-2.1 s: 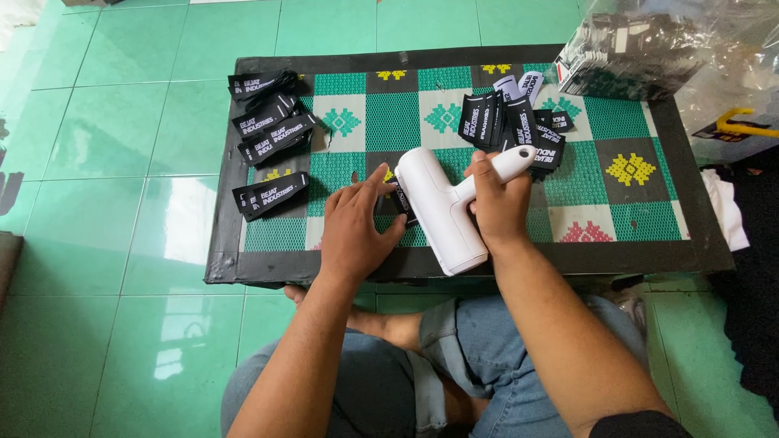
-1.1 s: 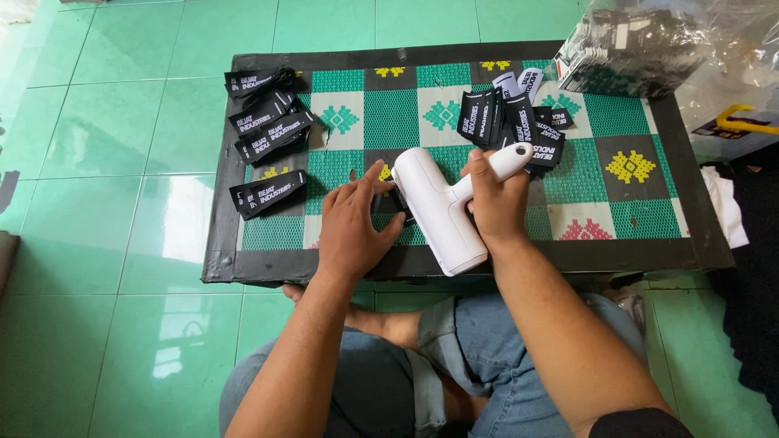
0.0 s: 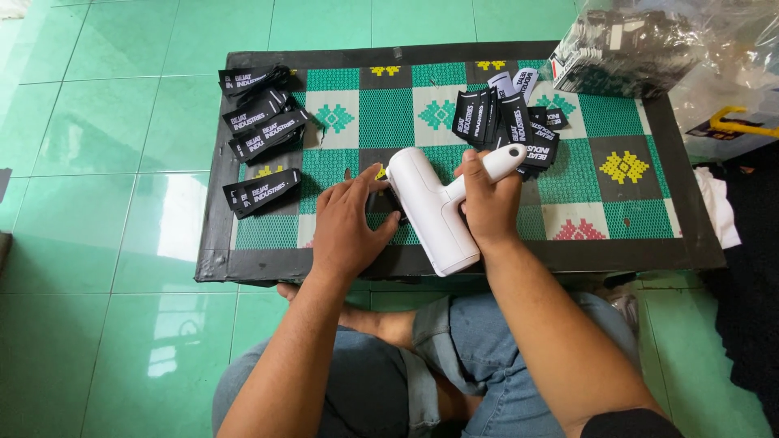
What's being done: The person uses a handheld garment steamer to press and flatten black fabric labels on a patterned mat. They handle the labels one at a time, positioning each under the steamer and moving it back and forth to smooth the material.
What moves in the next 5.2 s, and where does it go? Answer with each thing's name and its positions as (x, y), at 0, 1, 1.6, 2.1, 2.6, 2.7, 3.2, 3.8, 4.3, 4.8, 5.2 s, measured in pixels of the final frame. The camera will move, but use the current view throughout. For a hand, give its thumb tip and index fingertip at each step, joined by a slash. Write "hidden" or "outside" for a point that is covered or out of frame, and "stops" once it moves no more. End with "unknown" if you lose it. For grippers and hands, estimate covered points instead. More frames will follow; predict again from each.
white handheld roller (steamer): (441, 204) (449, 194) (484, 170) (475, 177) (467, 184) (464, 188) (451, 200) stops
black fabric label with white back: (396, 203) (402, 195) (451, 247) (389, 221) (405, 195) (404, 191) stops
left hand: (394, 219)/(378, 166) (395, 218)/(388, 179) (444, 289)/(450, 267) (365, 210)/(356, 177) (397, 218)/(398, 202) (402, 218)/(400, 197) (399, 218)/(397, 204) stops
right hand: (471, 152)/(457, 176) (491, 147)/(472, 168) (553, 137)/(519, 153) (541, 139)/(508, 156) (523, 142)/(496, 161) (517, 142)/(491, 162) (490, 147)/(471, 168) (487, 151)/(473, 172) stops

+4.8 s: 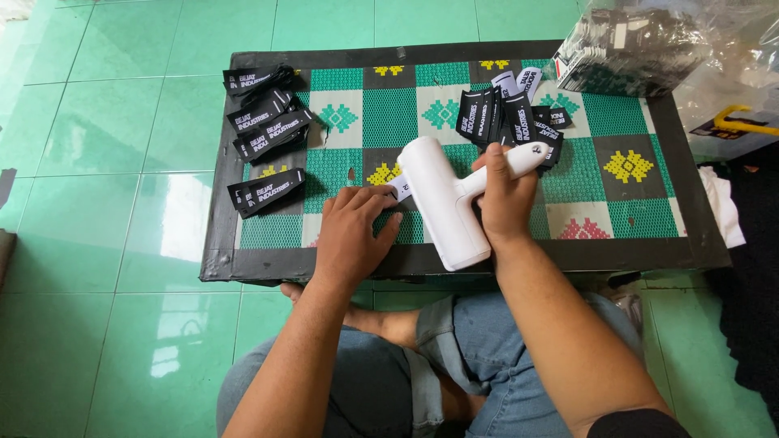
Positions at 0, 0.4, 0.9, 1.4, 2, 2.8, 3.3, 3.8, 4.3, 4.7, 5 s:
left hand: (398, 216)/(395, 205) (399, 215)/(395, 204) (399, 217)/(395, 207) (398, 217)/(395, 206) (398, 218)/(395, 206) (398, 219)/(394, 200) (401, 222)/(390, 190) (404, 222)/(398, 202) (408, 229)/(408, 210) stops

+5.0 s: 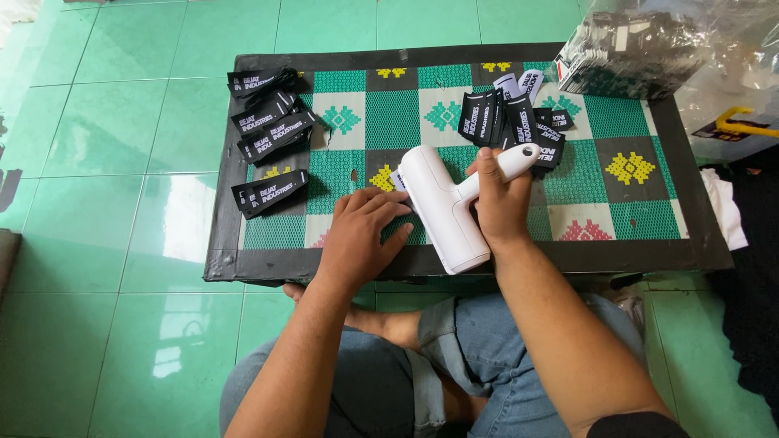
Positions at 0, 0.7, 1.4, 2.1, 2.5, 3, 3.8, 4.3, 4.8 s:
black fabric label with white back: (400, 184) (404, 188) (402, 185) (409, 197) (407, 191) (406, 189) (402, 192) (401, 187) (400, 185)

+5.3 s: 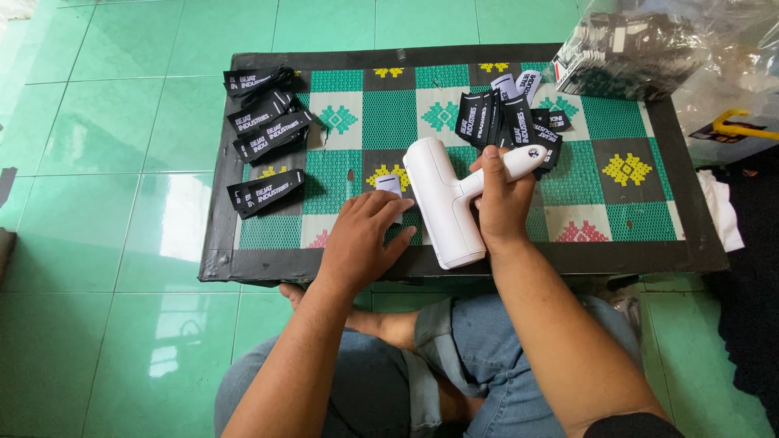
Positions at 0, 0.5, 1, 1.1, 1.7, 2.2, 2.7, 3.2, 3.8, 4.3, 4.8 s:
white handheld roller (steamer): (453, 197) (452, 196) (452, 198) (450, 200) (449, 203) (448, 205) (458, 194) (476, 183) (473, 181) (528, 154) (526, 156)
black fabric label with white back: (389, 192) (391, 193) (401, 197) (401, 195) (404, 200) (402, 200) (411, 201) (444, 259) (279, 192) (280, 209) (280, 209)
left hand: (409, 231)/(410, 205) (408, 230)/(410, 205) (399, 223)/(405, 209) (402, 226)/(407, 216) (405, 226)/(409, 220) (407, 228)/(410, 221) (408, 231)/(410, 222) (433, 275)/(441, 264) (260, 186)/(234, 164) (348, 188)/(345, 182) (460, 130)/(450, 127)
right hand: (491, 149)/(473, 172) (492, 150)/(473, 172) (492, 150)/(473, 171) (490, 149)/(471, 172) (481, 153)/(470, 174) (482, 153)/(470, 174) (496, 151)/(485, 170) (524, 141)/(504, 160) (521, 138)/(501, 158) (611, 126)/(567, 142) (607, 124)/(567, 141)

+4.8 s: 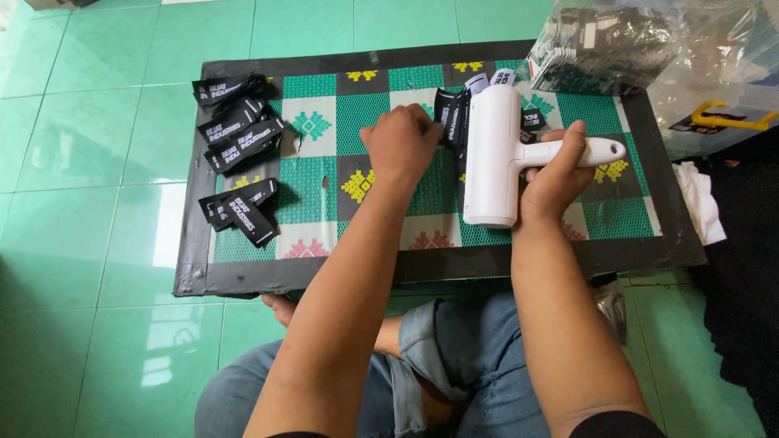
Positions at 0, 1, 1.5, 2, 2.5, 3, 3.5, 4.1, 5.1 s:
white handheld roller (steamer): (503, 156) (445, 191) (424, 205) (424, 207) (424, 205) (425, 203) (419, 210) (418, 213) (434, 202)
black fabric label with white back: (250, 219) (250, 219) (248, 235) (251, 234) (221, 200) (216, 191) stops
black fabric label with white lettering: (447, 117) (355, 196) (355, 196) (355, 196) (355, 196) (355, 196) (358, 207) (357, 211) (367, 201)
left hand: (438, 130)/(428, 127) (241, 201)/(235, 183) (230, 202)/(229, 198) (234, 210)/(238, 206) (194, 204)/(193, 199) (346, 226)/(347, 200) (367, 231)/(369, 208) (364, 228)/(368, 208) (366, 222)/(371, 207)
right hand: (580, 121)/(543, 139) (492, 141)/(474, 162) (453, 149)/(441, 173) (448, 147)/(437, 173) (446, 145)/(436, 171) (451, 146)/(439, 171) (438, 152)/(431, 178) (441, 161)/(434, 183) (471, 153)/(459, 176)

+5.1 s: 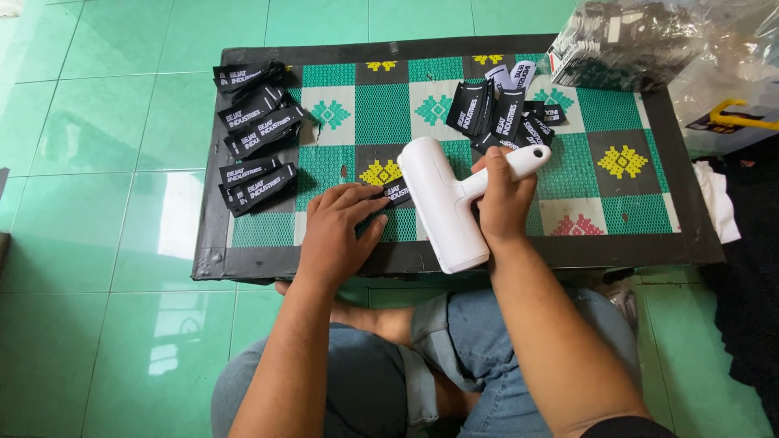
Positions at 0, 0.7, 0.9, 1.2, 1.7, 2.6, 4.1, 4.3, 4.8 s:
white handheld roller (steamer): (452, 198) (437, 208) (438, 204) (438, 201) (443, 204) (462, 241) (469, 235) (458, 244) (457, 245)
black fabric label with white lettering: (393, 193) (380, 194) (383, 194) (382, 195) (385, 195) (398, 211) (404, 216) (390, 221) (387, 220)
left hand: (383, 217)/(388, 202) (380, 215)/(382, 201) (378, 215)/(381, 201) (376, 213)/(380, 200) (383, 215)/(385, 199) (406, 253)/(394, 219) (403, 246)/(400, 231) stops
right hand: (491, 151)/(477, 173) (461, 153)/(452, 179) (467, 155)/(457, 177) (470, 149)/(455, 174) (470, 153)/(459, 177) (508, 192)/(491, 215) (519, 187)/(502, 215) (495, 192)/(481, 218) (495, 193)/(480, 218)

